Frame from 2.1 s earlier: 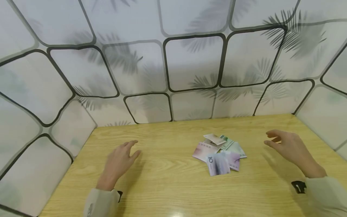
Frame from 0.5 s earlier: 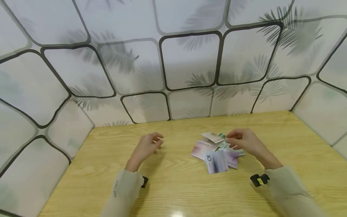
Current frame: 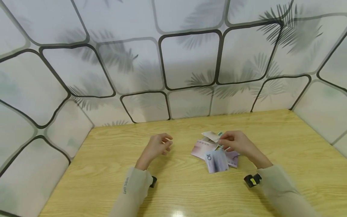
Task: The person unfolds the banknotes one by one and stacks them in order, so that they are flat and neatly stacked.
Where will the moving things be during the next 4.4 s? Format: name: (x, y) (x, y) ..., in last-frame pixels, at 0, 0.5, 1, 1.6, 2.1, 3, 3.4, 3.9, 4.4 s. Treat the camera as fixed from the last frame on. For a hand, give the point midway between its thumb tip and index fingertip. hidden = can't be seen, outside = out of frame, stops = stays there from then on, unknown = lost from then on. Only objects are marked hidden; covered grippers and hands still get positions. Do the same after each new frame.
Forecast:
left hand: (172, 141) (178, 142) (185, 144) (193, 149) (185, 150) stops
right hand: (218, 141) (215, 142) (214, 143) (212, 143) (210, 135) (193, 158) (203, 159) (209, 146) (205, 144)

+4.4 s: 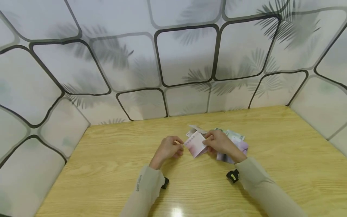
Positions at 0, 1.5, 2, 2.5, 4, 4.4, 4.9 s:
pink 100 banknote: (196, 144) (192, 149) (193, 143) (196, 144) (200, 155) (202, 162) (200, 166)
left hand: (184, 145) (177, 144) (174, 144) (176, 146) (182, 152) (191, 158) (192, 161)
right hand: (203, 141) (202, 133) (206, 138) (211, 139) (215, 155) (212, 161) unknown

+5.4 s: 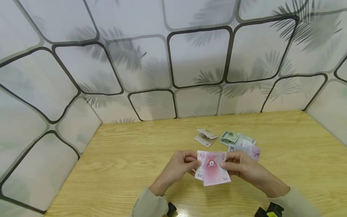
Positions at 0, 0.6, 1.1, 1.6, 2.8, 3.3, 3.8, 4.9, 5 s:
pink 100 banknote: (211, 168) (214, 162) (211, 162) (210, 171) (204, 173) (212, 173) stops
left hand: (200, 162) (190, 159) (186, 156) (188, 169) (185, 169) (185, 166) (189, 157) (204, 146) (207, 145)
right hand: (220, 165) (228, 160) (230, 162) (227, 167) (225, 168) (232, 164) (255, 148) (262, 140) (262, 139)

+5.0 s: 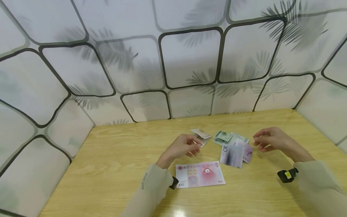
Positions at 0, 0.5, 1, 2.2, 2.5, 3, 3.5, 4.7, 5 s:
green 50 banknote: (239, 139) (239, 139) (239, 139) (239, 139) (238, 139) (237, 138) (232, 131) (227, 120) (224, 124)
left hand: (201, 146) (210, 145) (222, 142) (237, 134) (231, 134) (231, 131) (226, 126) (222, 123) (221, 121)
right hand: (254, 138) (252, 136) (251, 138) (249, 138) (248, 137) (246, 136) (242, 127) (234, 120) (231, 122)

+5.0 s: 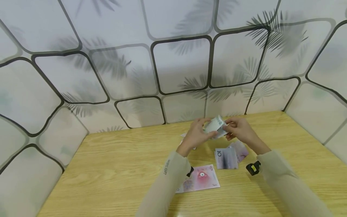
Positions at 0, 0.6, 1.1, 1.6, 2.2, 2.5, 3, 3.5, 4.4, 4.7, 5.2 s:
green 50 banknote: (216, 127) (212, 131) (209, 130) (208, 132) (207, 135) (204, 139) (202, 141) (200, 151) (198, 157) (196, 154) (196, 155)
left hand: (214, 125) (196, 122) (192, 123) (191, 127) (188, 135) (185, 138) (182, 142) (184, 151) (186, 148) (178, 145) (176, 147)
right hand: (224, 126) (222, 129) (221, 130) (220, 131) (223, 135) (220, 135) (220, 138) (216, 146) (207, 155) (213, 155) (217, 156)

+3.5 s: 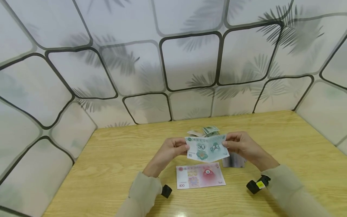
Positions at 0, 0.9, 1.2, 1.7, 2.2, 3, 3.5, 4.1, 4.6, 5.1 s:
green 50 banknote: (207, 148) (205, 154) (202, 151) (202, 152) (201, 152) (201, 158) (201, 165) (201, 172) (201, 174) (201, 175)
left hand: (190, 148) (192, 145) (185, 142) (182, 144) (182, 145) (179, 151) (180, 158) (180, 166) (176, 161) (165, 139)
right hand: (223, 144) (213, 152) (220, 153) (224, 154) (222, 152) (220, 151) (217, 158) (214, 163) (216, 165) (231, 138)

